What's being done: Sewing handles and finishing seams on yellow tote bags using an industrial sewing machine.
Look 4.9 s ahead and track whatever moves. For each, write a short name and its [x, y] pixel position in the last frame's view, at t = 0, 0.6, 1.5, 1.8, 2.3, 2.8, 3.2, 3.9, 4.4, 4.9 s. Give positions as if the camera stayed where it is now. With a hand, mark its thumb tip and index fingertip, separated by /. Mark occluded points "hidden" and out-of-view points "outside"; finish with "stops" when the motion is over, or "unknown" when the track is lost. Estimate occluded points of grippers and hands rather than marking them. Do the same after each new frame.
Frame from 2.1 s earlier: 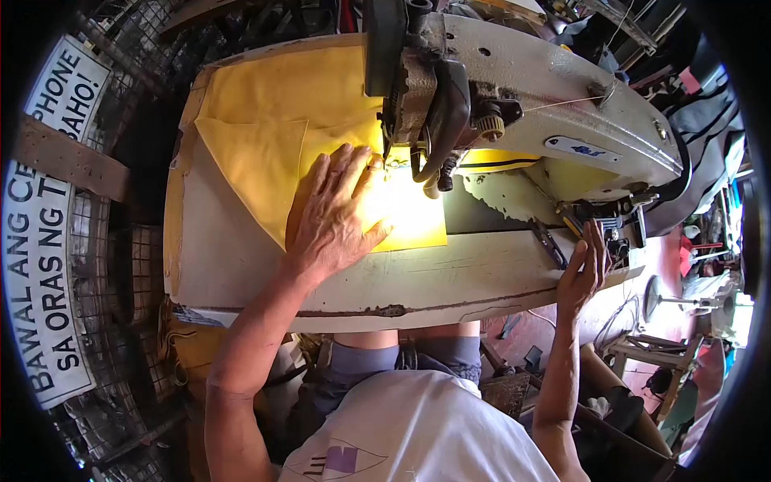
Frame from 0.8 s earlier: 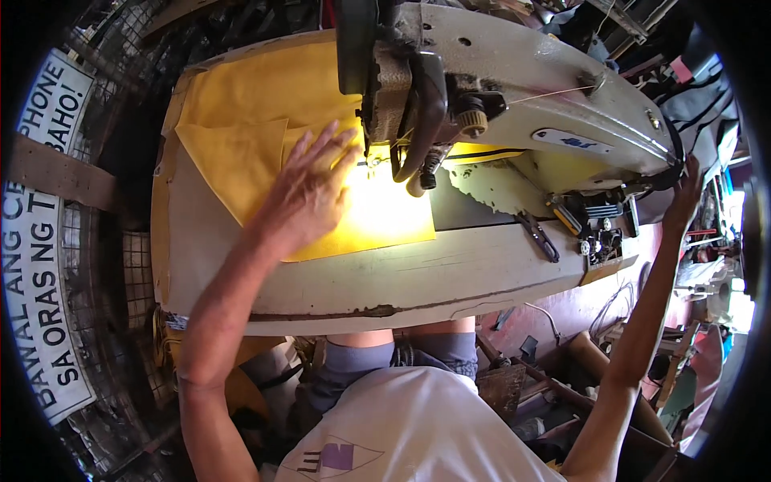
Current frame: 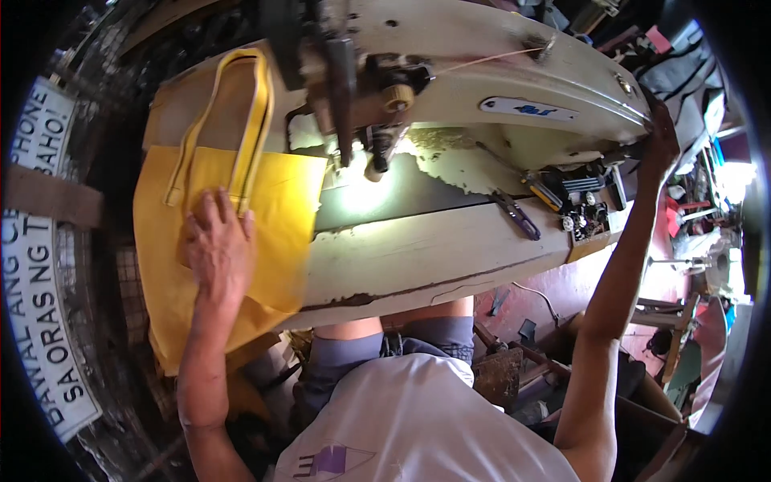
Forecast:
yellow bag panel with striped handle: [223, 247] [234, 263] [248, 282] [247, 274] [224, 278] [182, 265] [182, 263] [248, 254] [265, 263] [160, 320]
dark thread snips: [517, 216] [508, 210] [316, 222] [269, 231] [423, 214] [337, 235] [226, 212] [528, 211] [533, 199] [545, 193]
left hand: [247, 212]/[222, 190] [279, 195]/[276, 187] [253, 204]/[253, 196] [234, 229]/[230, 223] [223, 210]/[206, 198] [204, 259]/[205, 242] [191, 272]/[189, 252] [280, 185]/[274, 159] [230, 201]/[228, 187] [106, 324]/[104, 324]
right hand: [654, 109]/[653, 100] [518, 219]/[514, 202] [302, 235]/[314, 220] [271, 238]/[280, 224] [401, 214]/[415, 196] [336, 242]/[345, 223] [235, 219]/[236, 201] [516, 198]/[528, 186] [522, 185]/[534, 174] [533, 180]/[543, 170]

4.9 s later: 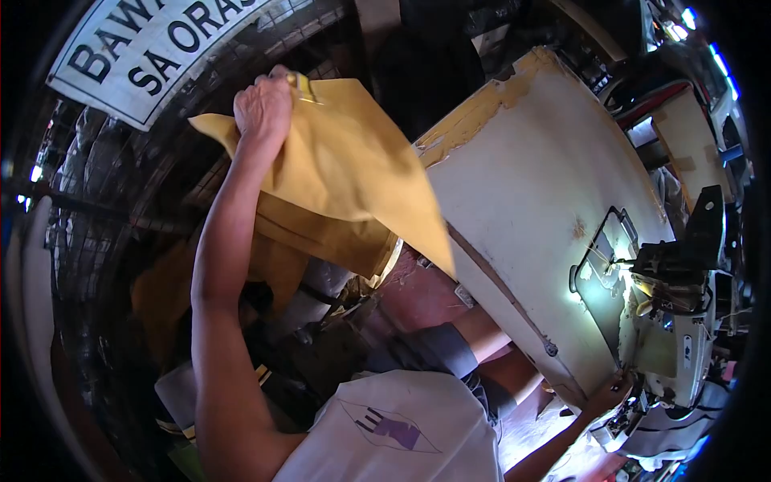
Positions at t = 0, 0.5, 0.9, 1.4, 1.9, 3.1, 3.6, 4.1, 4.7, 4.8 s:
yellow bag panel with striped handle: [337, 157] [328, 202] [323, 201] [358, 135] [324, 168] [332, 192] [336, 198] stops
left hand: [282, 88]/[278, 86] [276, 194]/[257, 180] [257, 176]/[246, 172] [322, 108]/[319, 96] [252, 189]/[242, 190] [298, 198]/[308, 196] [321, 231]/[319, 233] [203, 288]/[196, 276] [180, 283]/[178, 284] [153, 273]/[155, 278]

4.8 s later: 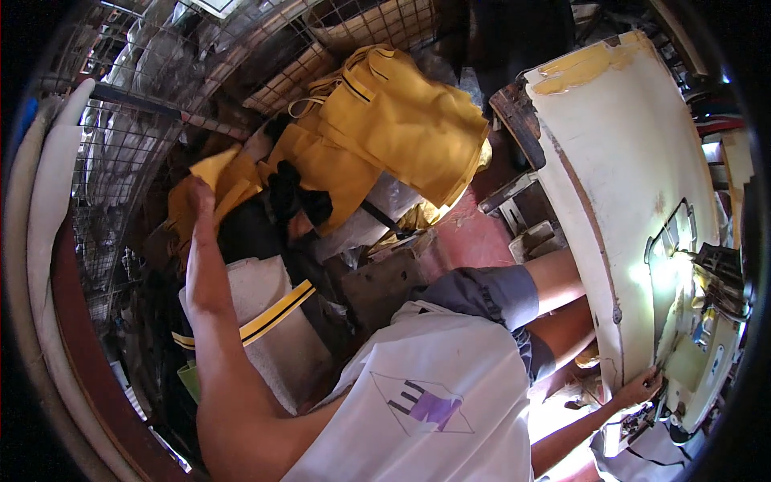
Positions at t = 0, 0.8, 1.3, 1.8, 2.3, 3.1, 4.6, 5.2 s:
yellow bag panel with striped handle: [214, 181] [394, 125] [392, 124] [430, 113] [428, 92] [457, 141] stops
plain yellow fabric panel: [325, 169] [325, 169] [325, 169] [325, 169] [325, 169] [330, 158] hidden [684, 243]
left hand: [199, 175]/[200, 181] [412, 169]/[414, 158] [318, 123]/[308, 125] [382, 69]/[383, 66] [352, 44]/[350, 37] [359, 198]/[351, 180] unknown
right hand: [657, 368]/[660, 373] [653, 371]/[657, 375] [652, 374]/[656, 377] [653, 372]/[657, 376] [653, 372]/[658, 376] [650, 373]/[653, 378] [637, 358]/[646, 352] [645, 245]/[655, 232]

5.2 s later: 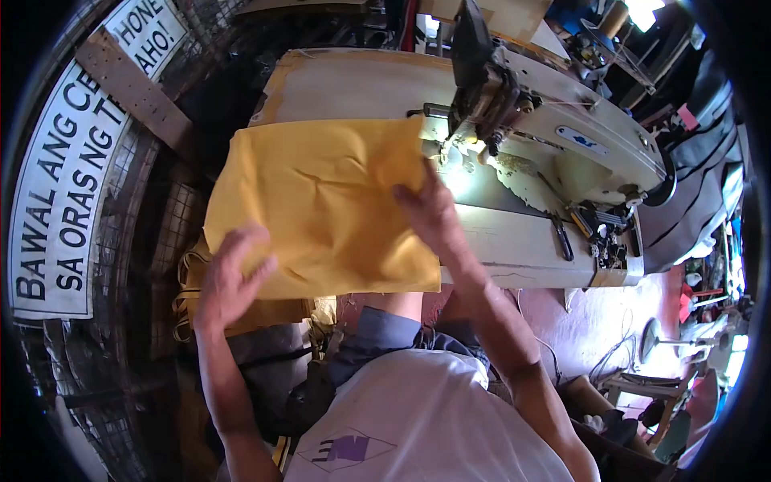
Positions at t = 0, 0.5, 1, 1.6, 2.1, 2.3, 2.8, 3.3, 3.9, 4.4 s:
plain yellow fabric panel: [325, 205] [365, 242] [397, 237] [390, 240] [370, 206] [368, 204] [369, 205] [366, 205] [358, 202] [358, 202]
yellow strap with black stripe: [281, 452] hidden hidden hidden hidden hidden hidden hidden [277, 465] [217, 384]
left hand: [272, 258]/[260, 238] [372, 240]/[365, 202] [391, 201]/[388, 171] [444, 194]/[431, 157] [398, 132]/[398, 107] [377, 128]/[378, 99] [281, 150]/[276, 125] [266, 144]/[262, 123] [261, 428]/[262, 430] [234, 386]/[233, 383]
right hand: [390, 199]/[397, 175] [484, 300]/[517, 263] [499, 230]/[520, 201] [500, 229]/[506, 214] [471, 182]/[474, 170] [472, 177]/[476, 169] [467, 169]/[476, 159] [466, 163]/[474, 152] [513, 200]/[514, 187] [517, 200]/[518, 187]

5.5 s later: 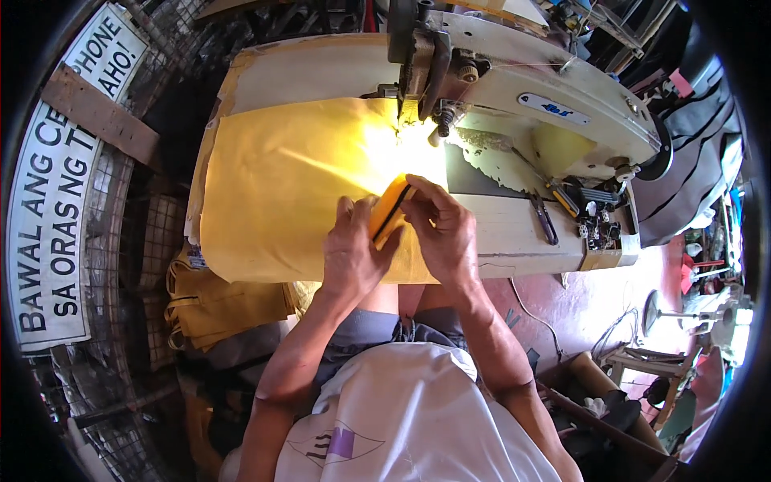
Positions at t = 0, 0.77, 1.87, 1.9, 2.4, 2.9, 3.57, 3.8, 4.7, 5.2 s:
yellow strap with black stripe: [389, 210] [436, 176] [403, 193] [401, 193] [394, 211] [391, 217] [386, 231] [388, 226] [446, 243] [429, 195]
left hand: [383, 221]/[370, 195] [424, 195]/[430, 182] [423, 187]/[416, 177] [422, 187]/[416, 179] [420, 197]/[419, 193] [420, 184]/[417, 187] [409, 196]/[409, 190] [405, 184]/[405, 182] [402, 193]/[403, 183] [373, 180]/[375, 163]
right hand: [407, 209]/[410, 178] [440, 192]/[441, 170] [439, 191]/[434, 185] [437, 192]/[431, 187] [433, 195]/[425, 196] [429, 180]/[429, 184] [417, 206]/[422, 170] [402, 203]/[407, 183] [431, 195]/[436, 196] [399, 156]/[406, 167]

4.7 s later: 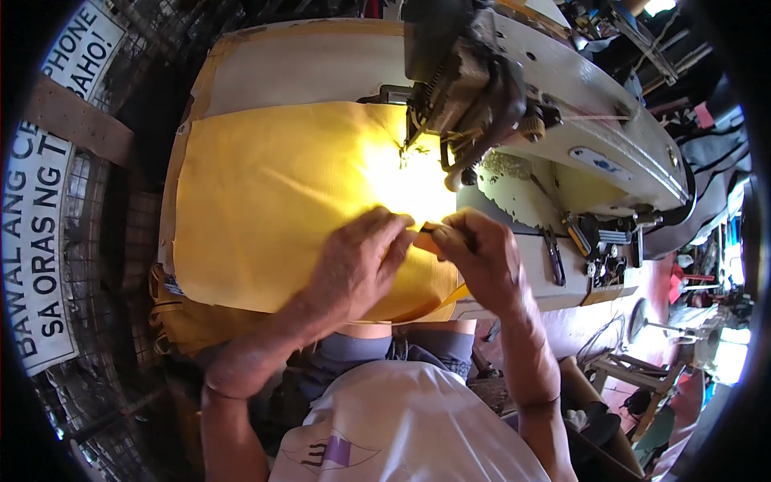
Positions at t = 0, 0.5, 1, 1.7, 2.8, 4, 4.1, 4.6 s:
plain yellow fabric panel: [311, 211] [302, 200] [301, 195] [310, 203] [309, 204] [322, 203] stops
yellow strap with black stripe: [452, 295] [436, 237] [429, 227] [430, 247] [438, 258] [438, 254] [437, 254] [436, 245]
left hand: [405, 235]/[407, 222] [370, 208]/[373, 188] [369, 211]/[381, 187] [369, 212]/[381, 190] [378, 223]/[388, 190] [373, 218]/[391, 176] [374, 217]/[393, 175] [372, 211]/[395, 172]
right hand: [439, 236]/[443, 233] [402, 181]/[410, 193] [399, 184]/[411, 189] [405, 191]/[414, 181] [443, 213]/[432, 195] [434, 194]/[435, 185] [435, 194]/[433, 182] [594, 247]/[604, 229]

